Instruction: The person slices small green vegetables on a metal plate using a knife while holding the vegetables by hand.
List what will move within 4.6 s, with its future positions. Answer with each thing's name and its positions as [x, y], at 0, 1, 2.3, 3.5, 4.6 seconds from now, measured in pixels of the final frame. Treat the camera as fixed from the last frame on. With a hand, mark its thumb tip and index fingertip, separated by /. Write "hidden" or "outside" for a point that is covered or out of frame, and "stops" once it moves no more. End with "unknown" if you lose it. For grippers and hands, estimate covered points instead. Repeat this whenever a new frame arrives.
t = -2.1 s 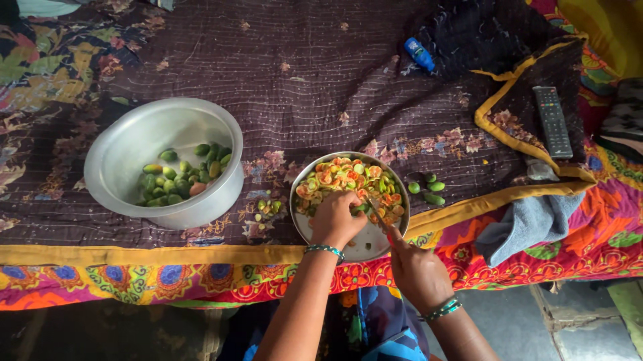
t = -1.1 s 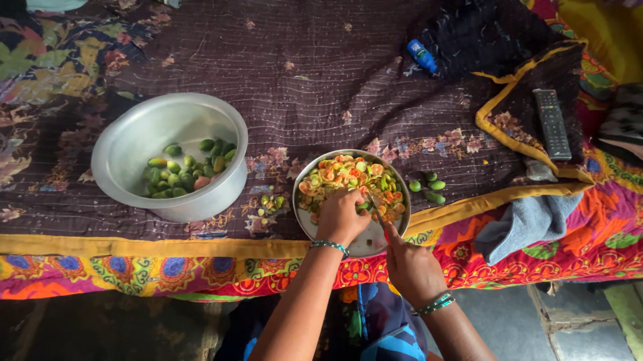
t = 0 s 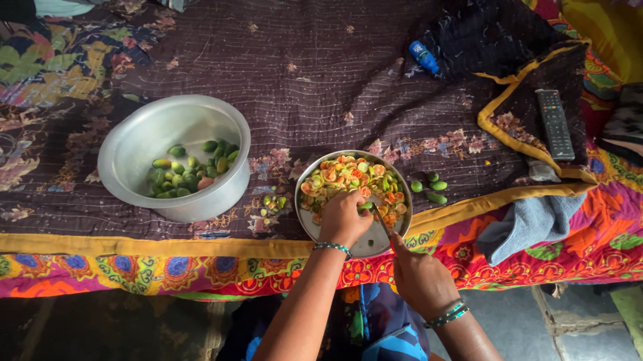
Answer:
red-handled knife: [387, 228] [388, 230] [401, 208] [406, 209] [401, 212]
left hand: [367, 210]/[362, 202] [368, 212]/[363, 203] [361, 211]/[370, 197] [348, 192]/[345, 192] [305, 206]/[303, 195]
right hand: [396, 260]/[397, 233] [397, 261]/[396, 235] [409, 238]/[414, 214] [414, 239]/[418, 213] [409, 242]/[413, 215]

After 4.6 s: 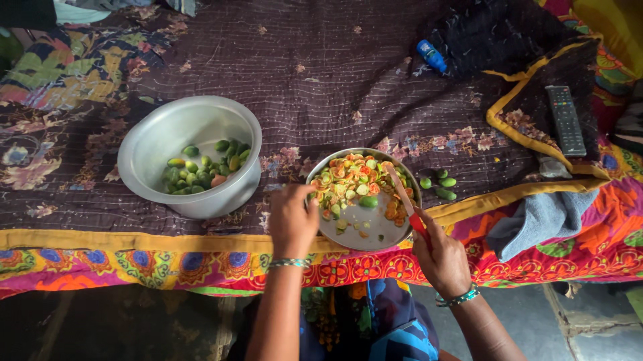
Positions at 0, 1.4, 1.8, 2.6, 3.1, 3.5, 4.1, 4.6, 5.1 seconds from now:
red-handled knife: [408, 206] [405, 216] [402, 213] [396, 219] [393, 219] [393, 223] [394, 225] [393, 225] [418, 217]
small green ivy gourd: [368, 202] [384, 199] stops
left hand: [314, 200]/[311, 189] [382, 206]/[380, 193] [378, 203]/[375, 197] stops
right hand: [416, 235]/[420, 209] [415, 239]/[416, 213] [410, 238]/[411, 213] [404, 242]/[405, 217] [400, 247]/[396, 217] [397, 248]/[396, 221] [402, 259]/[403, 231] [401, 256]/[400, 226] [421, 247]/[428, 228]

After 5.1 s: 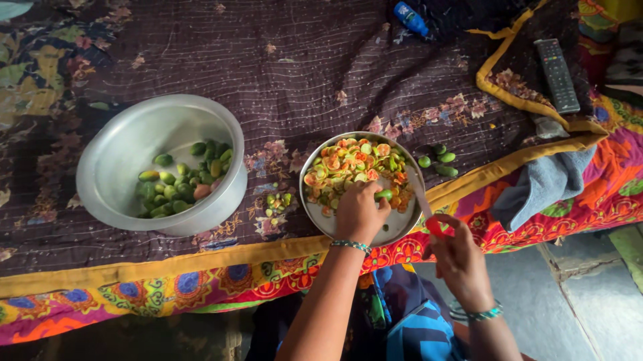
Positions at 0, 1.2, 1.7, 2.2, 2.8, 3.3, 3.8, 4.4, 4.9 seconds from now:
red-handled knife: [425, 208] [404, 227] [412, 217] [401, 212] [395, 207] [398, 213] [398, 218] [411, 227] [406, 219]
right hand: [432, 239]/[437, 217] [422, 259]/[415, 233] [422, 246]/[421, 216] [412, 244]/[411, 212] [404, 243]/[402, 204] [408, 249]/[405, 208] [408, 256]/[406, 219] [428, 260]/[423, 228] [421, 251]/[417, 218]

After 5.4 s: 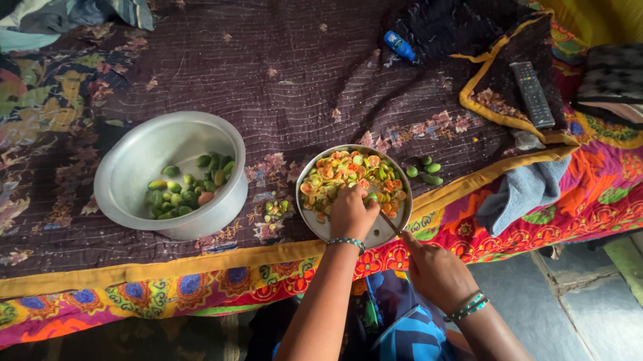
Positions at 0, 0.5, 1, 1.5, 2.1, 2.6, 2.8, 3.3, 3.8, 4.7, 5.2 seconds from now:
red-handled knife: [395, 229] [399, 221] [401, 213] [393, 212] [387, 212] [391, 221] [392, 221] [391, 220] [395, 225] [418, 216] [403, 218]
right hand: [411, 259]/[406, 231] [412, 249]/[409, 222] [414, 243]/[411, 216] [403, 247]/[401, 212] [398, 247]/[393, 212] [404, 259]/[400, 224] [404, 257]/[401, 223] [403, 255]/[401, 222] [412, 259]/[406, 229] [436, 240]/[428, 217] [416, 238]/[418, 220]

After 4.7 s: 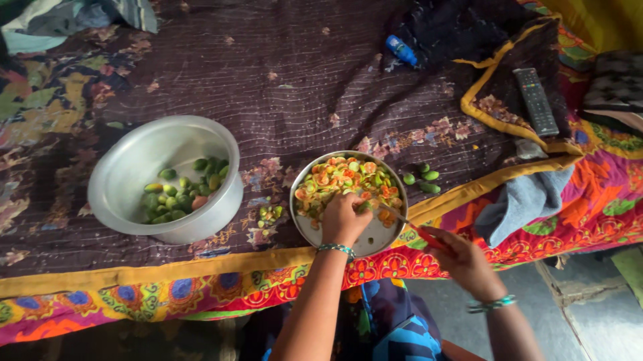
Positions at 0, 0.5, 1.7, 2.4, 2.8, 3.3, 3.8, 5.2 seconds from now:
red-handled knife: [412, 226] [396, 227] [399, 225] [391, 229] [387, 226] [383, 225] [382, 221] [384, 229]
right hand: [430, 250]/[423, 227] [408, 248]/[411, 230] [411, 248]/[408, 226] [404, 253]/[401, 227] [399, 255]/[396, 230] [397, 256]/[394, 230] [396, 254]/[393, 227] [398, 264]/[394, 235]

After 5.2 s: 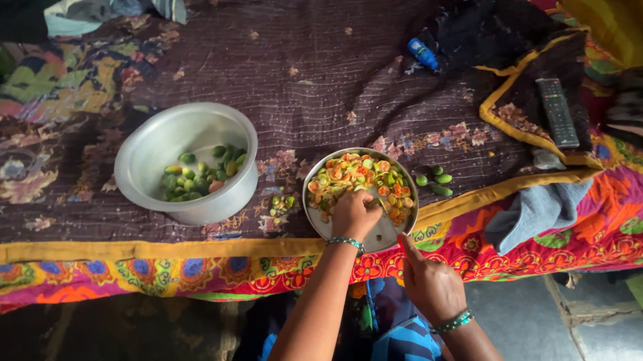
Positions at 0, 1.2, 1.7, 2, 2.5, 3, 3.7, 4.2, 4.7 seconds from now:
right hand: [405, 263]/[404, 233] [407, 263]/[403, 236] [412, 266]/[405, 235] [413, 269]/[405, 240] [421, 263]/[416, 238] [416, 258]/[413, 233] [410, 256]/[408, 231] stops

